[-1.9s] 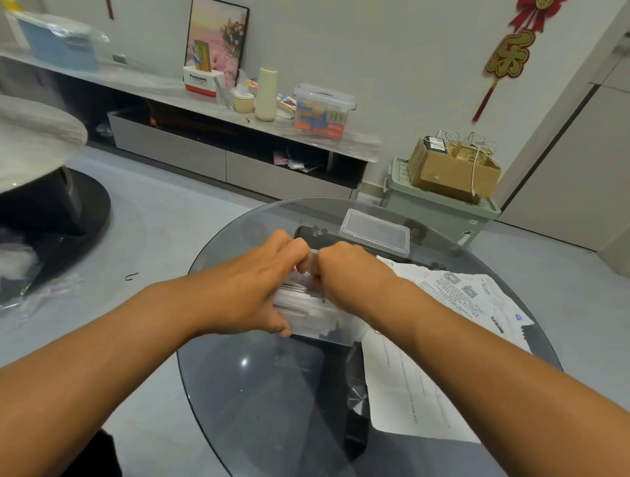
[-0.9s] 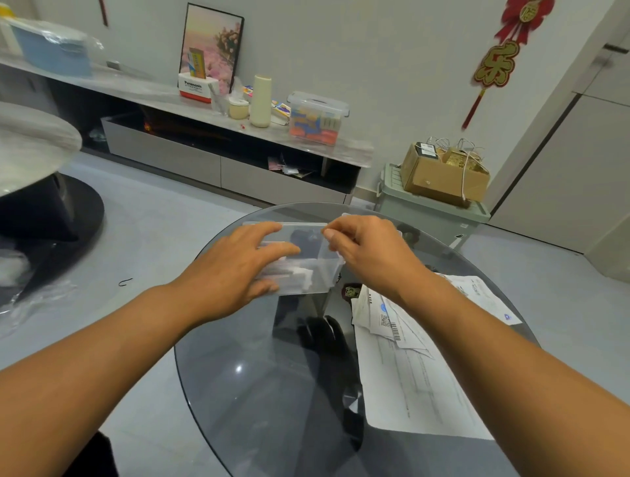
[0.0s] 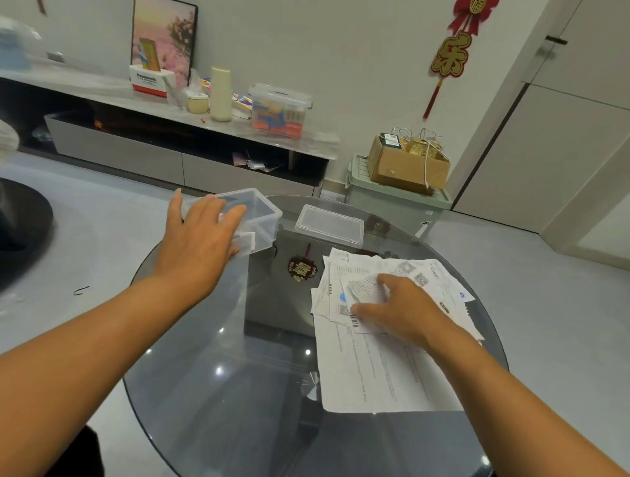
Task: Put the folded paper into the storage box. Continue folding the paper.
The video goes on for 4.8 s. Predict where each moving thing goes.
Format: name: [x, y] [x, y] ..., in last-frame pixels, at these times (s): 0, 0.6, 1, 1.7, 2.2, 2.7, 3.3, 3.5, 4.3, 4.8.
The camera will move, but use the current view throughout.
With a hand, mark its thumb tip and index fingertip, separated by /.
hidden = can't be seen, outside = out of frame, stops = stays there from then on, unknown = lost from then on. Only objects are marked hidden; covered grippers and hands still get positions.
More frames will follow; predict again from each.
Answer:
small paper slip with QR codes: [366, 292] [334, 308] [346, 322] [329, 324] [329, 320] [311, 332] [283, 339] [286, 336] [271, 299] [255, 300]
small white paper slip: hidden hidden hidden hidden hidden hidden [340, 298] [340, 298] [350, 318] [353, 322]
left hand: [232, 248]/[234, 210] [327, 360]/[346, 307] [319, 342]/[322, 321] [317, 348]/[313, 326] [307, 339]/[316, 320] [314, 343]/[305, 323] [293, 362]/[282, 349] [292, 341]/[261, 349] [225, 301]/[259, 289] [292, 290]/[306, 277]
right hand: [356, 306]/[375, 291] [339, 343]/[313, 333] [348, 336]/[347, 303] [334, 350]/[327, 308] [335, 345]/[324, 303] [317, 330]/[318, 316] [298, 344]/[300, 349] [297, 336]/[313, 353] [338, 345]/[356, 292] [362, 326]/[376, 351]

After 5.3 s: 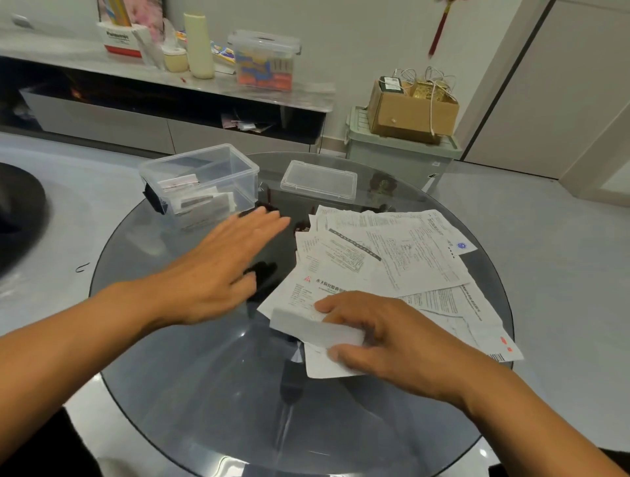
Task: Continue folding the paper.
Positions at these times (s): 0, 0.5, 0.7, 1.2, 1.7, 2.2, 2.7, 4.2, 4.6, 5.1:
small paper slip with QR codes: [225, 262] [225, 262] [225, 262] [225, 262] [225, 262] [225, 262] [225, 262] [206, 259] [191, 252] [167, 247]
small white paper slip: [315, 329] [343, 291] [338, 290] [347, 300] [335, 294] [346, 293] [316, 285] [260, 273] [193, 281] [193, 281]
white printed receipt: [292, 293] [292, 293] [292, 293] [292, 293] [292, 293] [292, 293] [292, 293] [292, 293] [292, 293] [311, 305]
left hand: [253, 270]/[288, 216] [316, 305]/[341, 270] [314, 316]/[339, 290] [323, 302]/[314, 305] [316, 300]/[324, 288] [330, 320]/[334, 306] [337, 327]/[335, 302] [197, 258]/[198, 217] [182, 226]/[166, 202] [265, 310]/[319, 280]
right hand: [333, 347]/[323, 329] [348, 266]/[353, 277] [345, 277]/[352, 253] [339, 314]/[341, 295] [334, 304]/[361, 288] [331, 296]/[345, 274] [324, 291]/[330, 289] [286, 268]/[291, 250] [263, 264]/[248, 261] [365, 261]/[342, 254]

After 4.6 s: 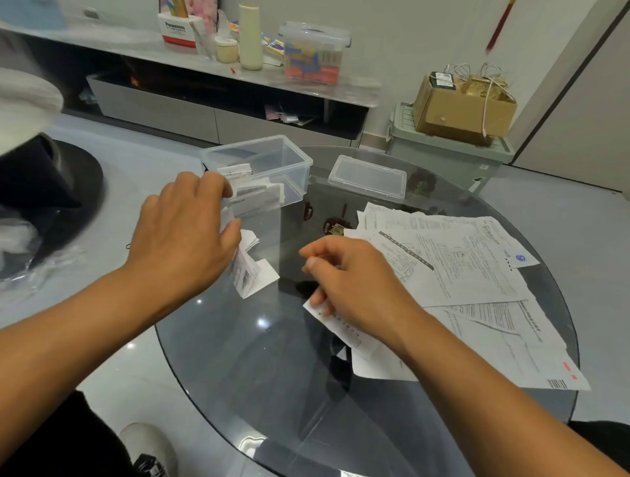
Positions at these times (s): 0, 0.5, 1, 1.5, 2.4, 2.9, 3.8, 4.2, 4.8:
white printed receipt: [340, 327] [364, 305] [383, 309] [397, 281] [396, 291] [396, 295] [395, 314] [403, 365] [371, 437]
left hand: [239, 214]/[226, 189] [315, 305]/[372, 279] [348, 305]/[381, 282] [374, 293]/[376, 234] [378, 288]/[381, 289] [378, 305]/[386, 279] [380, 313]/[391, 262] [364, 319]/[373, 329] [423, 363]/[385, 335]
right hand: [315, 258]/[300, 254] [417, 264]/[392, 255] [390, 318]/[381, 279] [397, 287]/[408, 260] [397, 303]/[401, 298] [390, 301]/[408, 266] [384, 323]/[392, 284] [413, 351]/[397, 341] [399, 310]/[399, 328]

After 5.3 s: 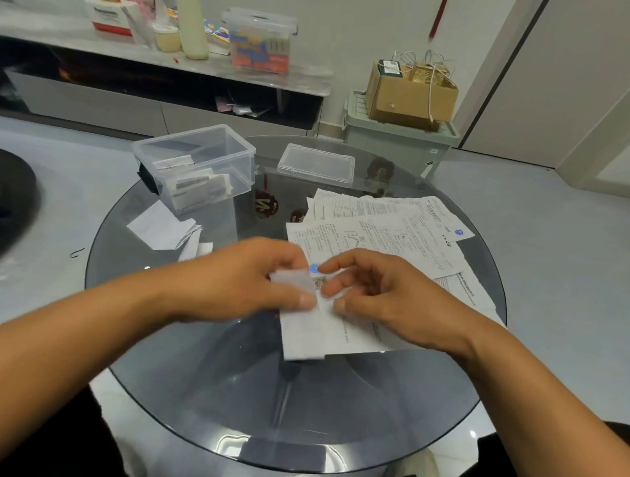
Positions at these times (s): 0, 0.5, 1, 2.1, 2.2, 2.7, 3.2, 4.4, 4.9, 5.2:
white printed receipt: [299, 315] [297, 288] [282, 266] [235, 251] stops
paper leaflet with dense text: [335, 239] [335, 239] [335, 239] [341, 275] [348, 274] [353, 287] [355, 283] [353, 266] [371, 266] [351, 274]
left hand: [317, 302]/[308, 292] [308, 263]/[317, 272] [286, 266]/[286, 248] [318, 314]/[339, 247] [328, 298]/[338, 233] [332, 317]/[341, 265] [334, 277]/[347, 262] [327, 272]/[338, 268] [335, 270]/[348, 256] [332, 277]/[331, 252]
right hand: [334, 301]/[320, 276] [313, 272]/[314, 280] [314, 268]/[320, 241] [379, 264]/[352, 260] [379, 257]/[357, 258] [368, 282]/[388, 231] [367, 290]/[361, 284] [358, 272]/[361, 232] [357, 262]/[353, 258] [345, 267]/[348, 266]

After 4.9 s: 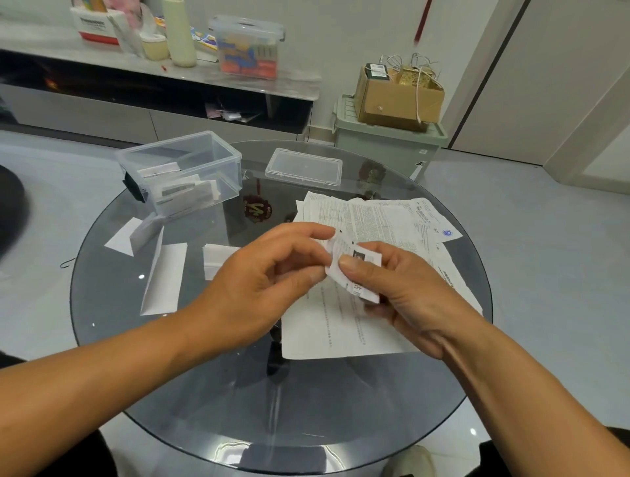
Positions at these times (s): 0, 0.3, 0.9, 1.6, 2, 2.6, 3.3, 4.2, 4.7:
small paper slip with QR codes: [133, 234] [133, 234] [133, 234] [133, 234] [133, 234] [133, 234] [133, 234] [176, 239] [200, 242]
small white paper slip: [163, 274] [163, 274] [163, 274] [163, 274] [163, 274] [163, 274] [177, 282] hidden hidden
white printed receipt: [218, 260] [218, 260] [224, 262] [231, 264] [236, 269] hidden hidden hidden hidden
paper leaflet with dense text: [353, 267] [335, 275] [285, 254] [291, 222] [265, 242] [257, 254] [249, 245] [262, 244] [256, 251]
left hand: [318, 271]/[331, 257] [316, 279]/[316, 254] [266, 241]/[265, 233] [244, 276]/[244, 236] [251, 263]/[241, 258] [175, 198]/[173, 197] [196, 282]/[181, 276] [182, 221]/[136, 199] [196, 254]/[198, 257]
right hand: [340, 263]/[337, 259] [329, 269]/[333, 267] [291, 250]/[287, 242] [300, 217]/[299, 226] [272, 238]/[271, 249] [261, 246]/[261, 255] [248, 237]/[251, 258] [262, 249]/[256, 225] [255, 239]/[248, 247]

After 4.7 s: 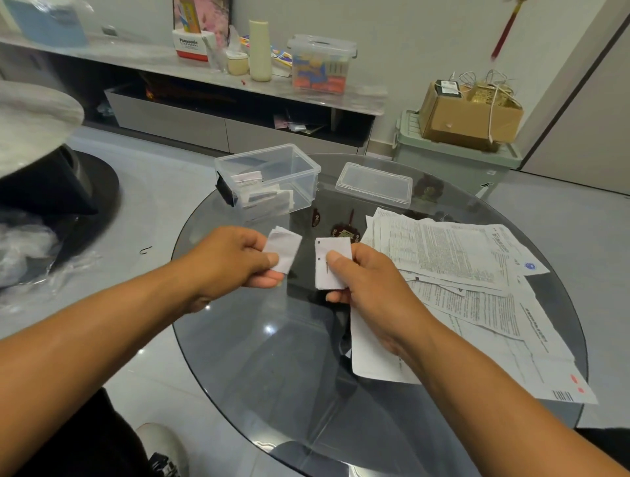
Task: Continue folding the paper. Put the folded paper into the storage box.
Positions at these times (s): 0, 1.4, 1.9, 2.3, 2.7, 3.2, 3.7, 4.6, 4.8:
clear plastic storage box: [268, 180] [297, 259] [302, 252] [296, 256] [296, 259] [292, 257] [274, 202] [262, 185] [262, 185]
paper leaflet with dense text: [332, 263] [348, 207] [318, 215] [290, 217] hidden hidden hidden hidden hidden
white printed paper sheet: hidden hidden hidden hidden hidden hidden [397, 265] [349, 281] [347, 286]
left hand: [275, 259]/[276, 261] [273, 303]/[277, 260] [294, 287]/[301, 246] [284, 287]/[295, 259] [279, 286]/[285, 266] [270, 282]/[258, 268] [260, 233]/[246, 222] [319, 353]/[360, 262] [315, 358]/[351, 275]
right hand: [333, 251]/[323, 258] [342, 200]/[337, 193] [321, 214]/[321, 216] [312, 220]/[311, 224] [299, 228]/[299, 235] [294, 235]/[285, 245] [342, 199]/[342, 187] [358, 334]/[334, 319] [371, 320]/[357, 298]

